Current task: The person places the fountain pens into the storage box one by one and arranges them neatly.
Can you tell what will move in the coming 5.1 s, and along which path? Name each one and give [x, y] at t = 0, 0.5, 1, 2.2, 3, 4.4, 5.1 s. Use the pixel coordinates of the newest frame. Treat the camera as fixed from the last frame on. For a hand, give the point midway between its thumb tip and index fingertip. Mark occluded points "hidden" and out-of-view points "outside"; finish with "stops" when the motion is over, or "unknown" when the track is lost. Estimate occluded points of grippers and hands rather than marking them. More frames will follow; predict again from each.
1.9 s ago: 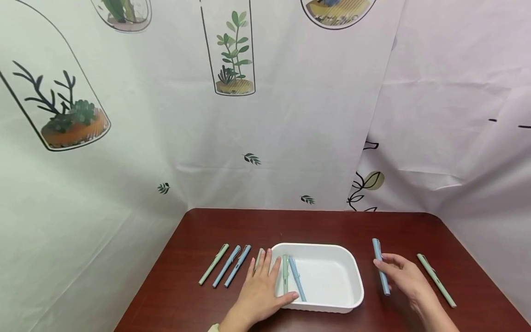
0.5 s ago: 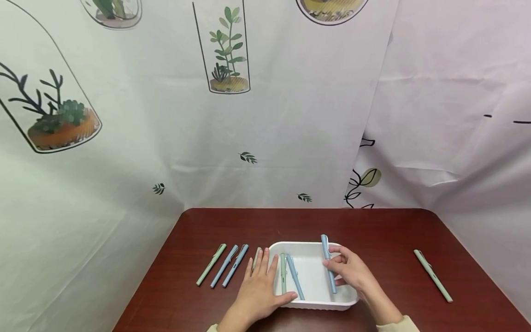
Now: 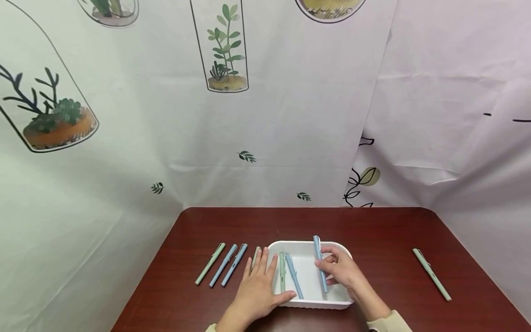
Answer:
light blue fountain pen: [321, 265] [314, 270] [308, 272] [302, 275] stops
right hand: [315, 262] [308, 268] [303, 275] [298, 280] [294, 281] [318, 263] [348, 248]

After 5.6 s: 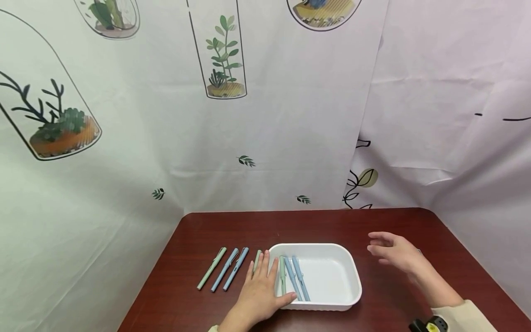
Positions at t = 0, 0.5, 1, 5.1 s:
right hand: [369, 245] [386, 243] [401, 244] unknown

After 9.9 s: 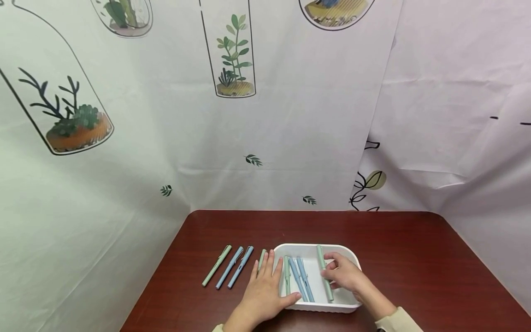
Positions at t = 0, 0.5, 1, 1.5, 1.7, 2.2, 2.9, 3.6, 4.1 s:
pale green fountain pen: [325, 273] [318, 275] [315, 278] stops
right hand: [320, 270] [314, 276] [311, 280] [308, 282] [308, 282] [310, 280] [341, 268] [345, 277] [345, 280]

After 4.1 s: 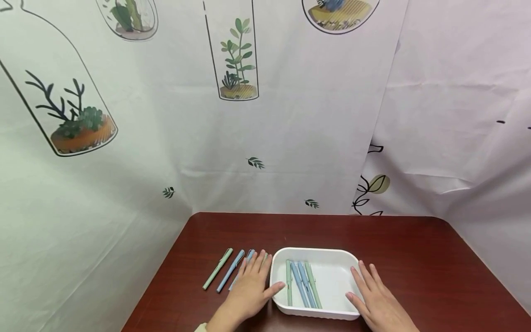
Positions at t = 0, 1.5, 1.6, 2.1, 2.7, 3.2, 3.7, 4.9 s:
pale green fountain pen: [218, 268] [218, 268] [218, 268] [218, 268] [218, 268] [219, 269] [216, 267] [229, 265]
left hand: [273, 273] [217, 258] [215, 259] [212, 262] [213, 265] [214, 267] [212, 270] [226, 266]

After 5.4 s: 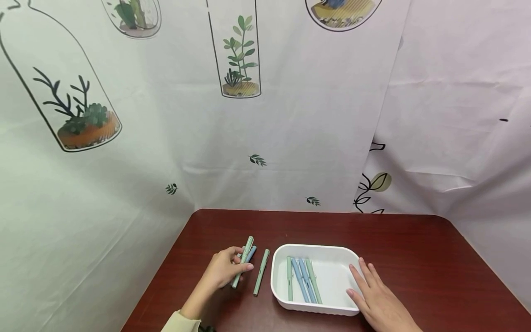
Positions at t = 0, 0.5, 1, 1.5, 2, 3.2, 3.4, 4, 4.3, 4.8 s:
pale green fountain pen: [243, 262] [258, 262] [275, 260] [285, 256] [302, 267] [331, 276] [334, 276] [342, 279] stops
left hand: [244, 263] [261, 262] [277, 258] [286, 260] [303, 267] [333, 277] [335, 279] [345, 286] stops

